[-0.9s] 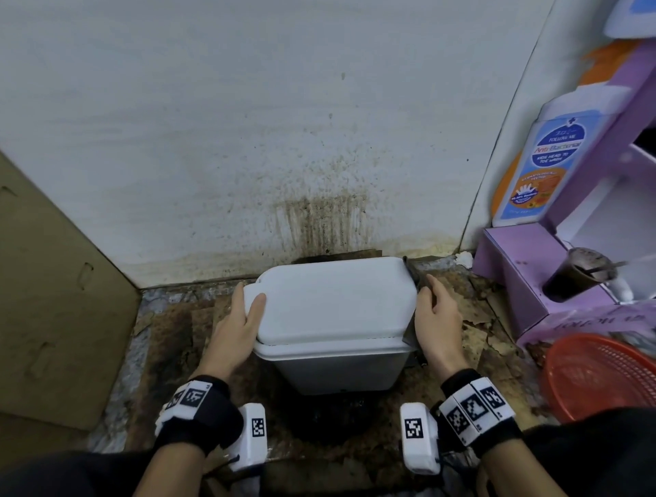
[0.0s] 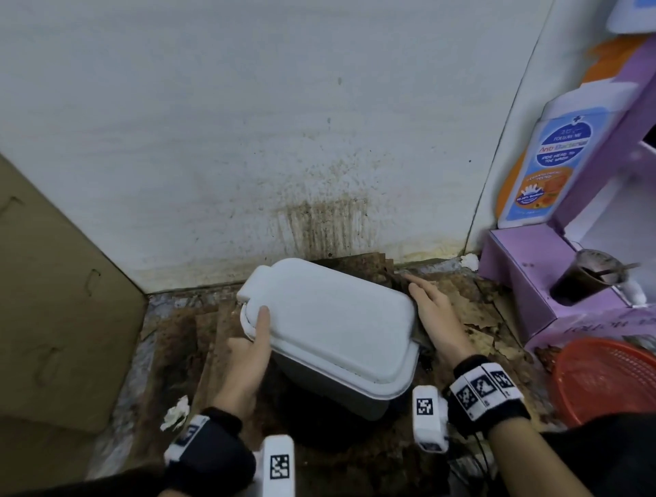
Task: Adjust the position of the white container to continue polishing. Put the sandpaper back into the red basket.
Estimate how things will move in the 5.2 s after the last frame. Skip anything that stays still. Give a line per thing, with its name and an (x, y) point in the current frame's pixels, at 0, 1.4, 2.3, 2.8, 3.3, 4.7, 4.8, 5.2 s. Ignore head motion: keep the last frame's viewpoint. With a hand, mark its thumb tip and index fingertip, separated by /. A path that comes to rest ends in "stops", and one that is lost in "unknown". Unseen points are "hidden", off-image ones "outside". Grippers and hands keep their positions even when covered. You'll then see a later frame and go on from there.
dark brown sandpaper: (418, 328) (369, 301) (317, 331) (317, 322) (322, 308) (328, 338) (330, 337) (478, 310)
left hand: (270, 304)/(254, 324) (291, 274)/(295, 294) (305, 339)/(314, 305) (296, 302)/(305, 299) (289, 278)/(291, 277) (284, 323)/(278, 326) (286, 319)/(283, 322) (424, 283)/(418, 284)
right hand: (414, 281)/(403, 271) (380, 309)/(372, 290) (325, 343)/(330, 325) (340, 334)/(337, 302) (382, 296)/(369, 284) (371, 331)/(370, 326) (377, 330)/(376, 330) (539, 312)/(541, 311)

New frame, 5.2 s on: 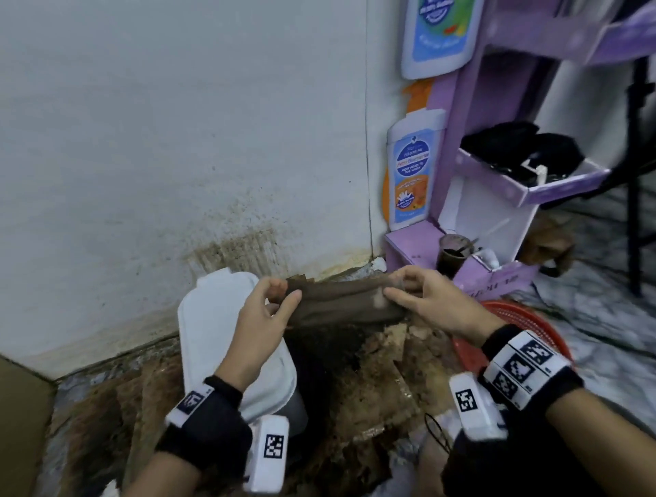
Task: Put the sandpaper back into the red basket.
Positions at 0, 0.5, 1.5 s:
dark brown sandpaper: (342, 302) (549, 322) (493, 382)
left hand: (296, 291)/(293, 293) (503, 294)/(494, 289) (467, 355)/(466, 348)
right hand: (384, 292)/(388, 290) (593, 323)/(599, 335) (522, 399)/(527, 395)

